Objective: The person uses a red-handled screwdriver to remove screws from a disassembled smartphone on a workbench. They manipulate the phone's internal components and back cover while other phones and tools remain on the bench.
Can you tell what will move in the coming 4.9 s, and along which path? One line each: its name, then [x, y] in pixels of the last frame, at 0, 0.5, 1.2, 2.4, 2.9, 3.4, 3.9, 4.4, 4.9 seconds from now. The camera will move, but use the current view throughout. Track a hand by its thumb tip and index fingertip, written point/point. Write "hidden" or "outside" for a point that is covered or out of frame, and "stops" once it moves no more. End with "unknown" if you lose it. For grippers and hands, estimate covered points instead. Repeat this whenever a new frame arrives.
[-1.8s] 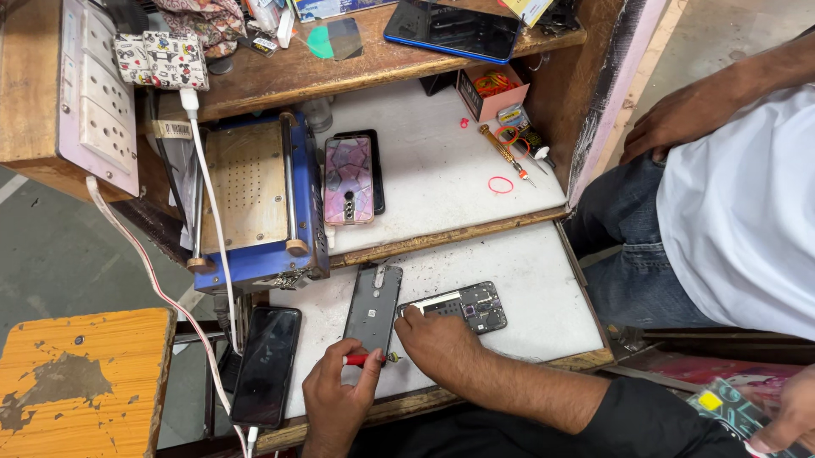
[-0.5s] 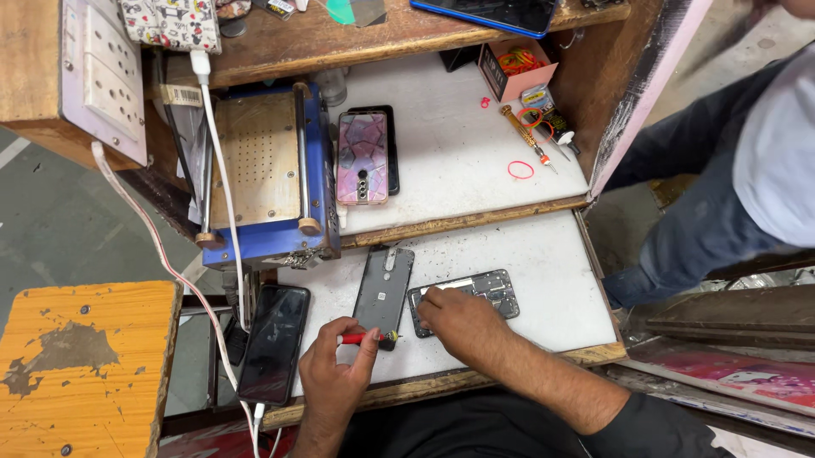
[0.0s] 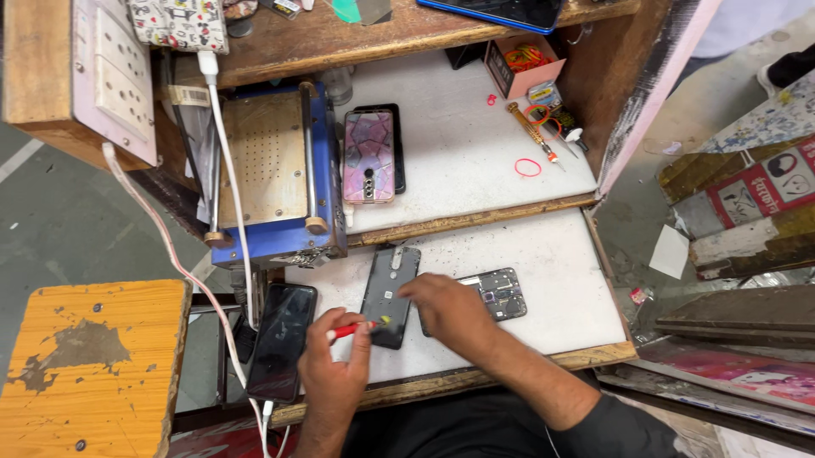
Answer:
red-handled screwdriver: [353, 329] [402, 315] hidden hidden hidden hidden [375, 312] [279, 336] [310, 326]
thin dark metal pry tool: hidden [490, 336] [487, 337] [478, 341] [462, 335] hidden hidden hidden hidden
left hand: [366, 326]/[342, 311] [414, 318]/[398, 294] [437, 314]/[439, 292] [429, 311]/[435, 292] [430, 313]/[431, 290] [434, 314]/[426, 294] [385, 310]/[363, 291] [311, 345]/[271, 316] [326, 324]/[312, 298]
right hand: [413, 299]/[405, 293] [473, 326]/[465, 319] [470, 326]/[461, 317] [463, 327]/[456, 319] [449, 326]/[447, 304] [440, 326]/[440, 308] [439, 326]/[437, 316] [443, 321]/[436, 308] [439, 319]/[433, 305]

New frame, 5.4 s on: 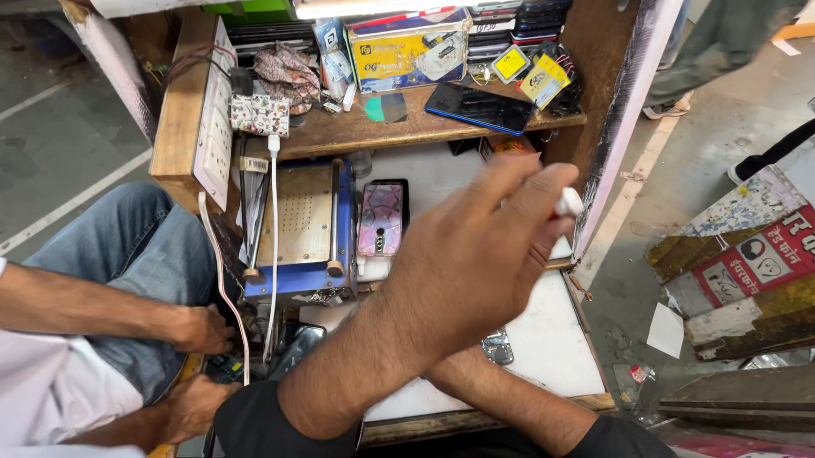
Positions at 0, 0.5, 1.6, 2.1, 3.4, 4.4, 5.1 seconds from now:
red-handled screwdriver: [563, 207] [391, 368] [405, 358] [404, 355] [423, 357] [418, 351] [384, 358]
left hand: [549, 248]/[547, 195] [407, 368]/[391, 347] [422, 358]/[411, 338] [418, 358]/[400, 333] [430, 357]/[421, 343] [423, 357]/[415, 351] [424, 356]/[430, 337]
right hand: [399, 339]/[399, 313] [439, 345]/[430, 333] [499, 331]/[494, 319] [499, 328]/[495, 317] [498, 327]/[497, 306] outside [433, 374]/[435, 359]

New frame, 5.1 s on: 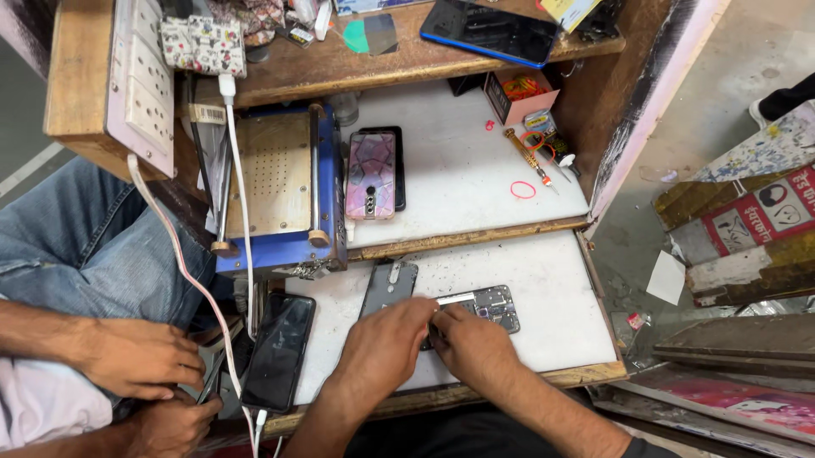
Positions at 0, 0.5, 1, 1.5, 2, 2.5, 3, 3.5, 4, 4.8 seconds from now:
red-handled screwdriver: [381, 326] [352, 333] [336, 348] [360, 349] [399, 343] [406, 343] [414, 343] [422, 343] [402, 341] [372, 338]
thin dark metal pry tool: hidden hidden hidden [478, 318] [524, 320] [505, 328] [486, 337] [467, 345] [457, 350] hidden
left hand: [426, 326]/[434, 305] [363, 332]/[339, 312] [343, 344]/[315, 322] [366, 350]/[338, 323] [411, 344]/[394, 316] [421, 343]/[438, 321] [425, 338]/[440, 319] [417, 348]/[424, 327] [419, 342]/[425, 321] [387, 339]/[367, 319]
right hand: [435, 339]/[437, 322] [442, 339]/[436, 326] [409, 326]/[414, 313] [465, 310]/[453, 303] [512, 309]/[502, 299] [474, 336]/[463, 327] [447, 337]/[446, 325] [453, 337]/[449, 329] [444, 341]/[439, 328] [431, 350]/[425, 340]

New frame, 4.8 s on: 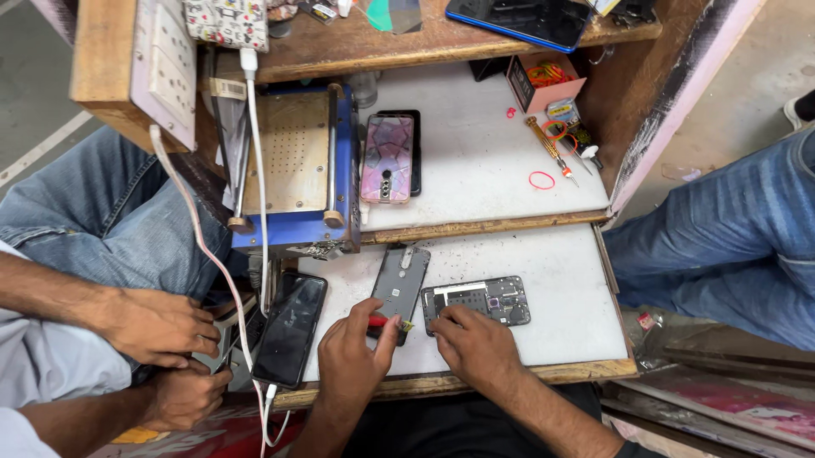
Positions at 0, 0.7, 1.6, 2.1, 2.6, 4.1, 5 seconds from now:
red-handled screwdriver: [382, 322] [379, 339] [384, 339] [388, 339] [364, 332] hidden [392, 321]
left hand: [397, 323]/[378, 303] [392, 338]/[372, 322] [401, 337]/[381, 322] [404, 337]/[385, 321] [377, 328]/[357, 315] [529, 341]/[554, 331] [402, 322]/[389, 299]
right hand: [440, 336]/[435, 327] [434, 333]/[438, 331] [442, 334]/[438, 323] [446, 343]/[441, 333] [445, 346]/[441, 327] [730, 429]/[695, 405] [443, 438]/[433, 435]

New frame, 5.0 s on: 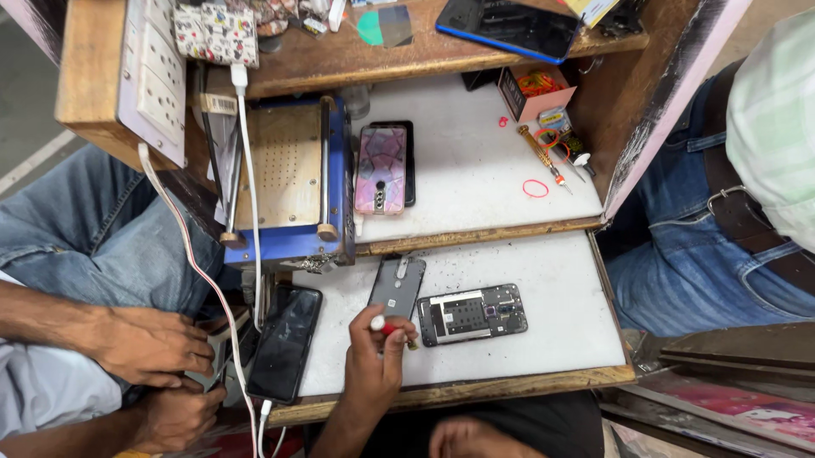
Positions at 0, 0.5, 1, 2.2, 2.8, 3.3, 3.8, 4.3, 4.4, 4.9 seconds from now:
red-handled screwdriver: [391, 331] [411, 324] [413, 334] [370, 341] [378, 345] [381, 345] [388, 346] [392, 339] [396, 338] [405, 338]
left hand: [401, 332]/[388, 309] [420, 327]/[408, 304] [434, 341]/[418, 323] [384, 336]/[364, 327] [391, 342]/[371, 331] [393, 346]/[371, 321] [396, 347]/[376, 323] [402, 342]/[372, 316] [408, 341]/[382, 317] [415, 338]/[397, 316]
right hand: [446, 448]/[436, 445] [495, 327]/[489, 324] [526, 343]/[530, 332] [449, 356]/[440, 344] [435, 348]/[436, 340] [434, 344]/[437, 336] [444, 343]/[438, 333] stops

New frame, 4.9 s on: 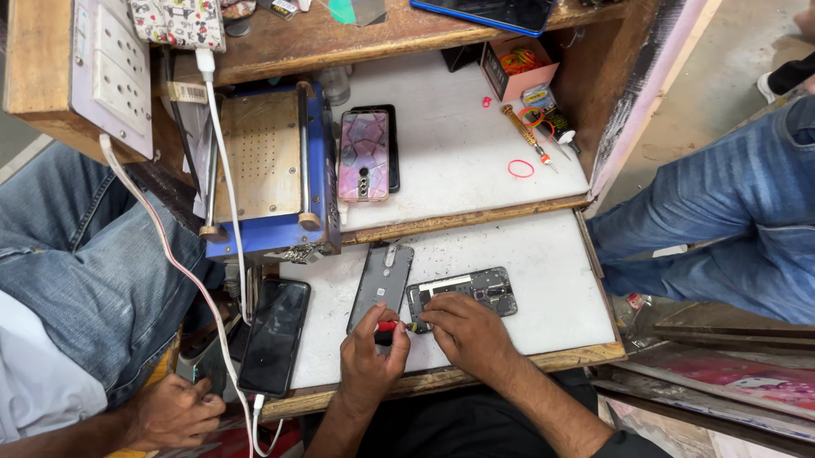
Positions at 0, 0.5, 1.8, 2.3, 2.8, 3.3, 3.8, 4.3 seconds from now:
red-handled screwdriver: [391, 326] [414, 324] [345, 328] [351, 316] [366, 316] [367, 334] [366, 335] [359, 338]
left hand: [401, 325]/[382, 303] [415, 329]/[411, 305] [361, 325]/[330, 303] [364, 314]/[332, 295] [378, 314]/[349, 292] [383, 336]/[355, 310] [382, 338]/[355, 310] [375, 343]/[344, 315]
right hand: [435, 325]/[425, 315] [439, 326]/[426, 315] [429, 332]/[424, 323] [416, 330]/[423, 322] [428, 331]/[422, 320] [420, 331]/[422, 329] [427, 332]/[418, 318] [422, 342]/[418, 330]

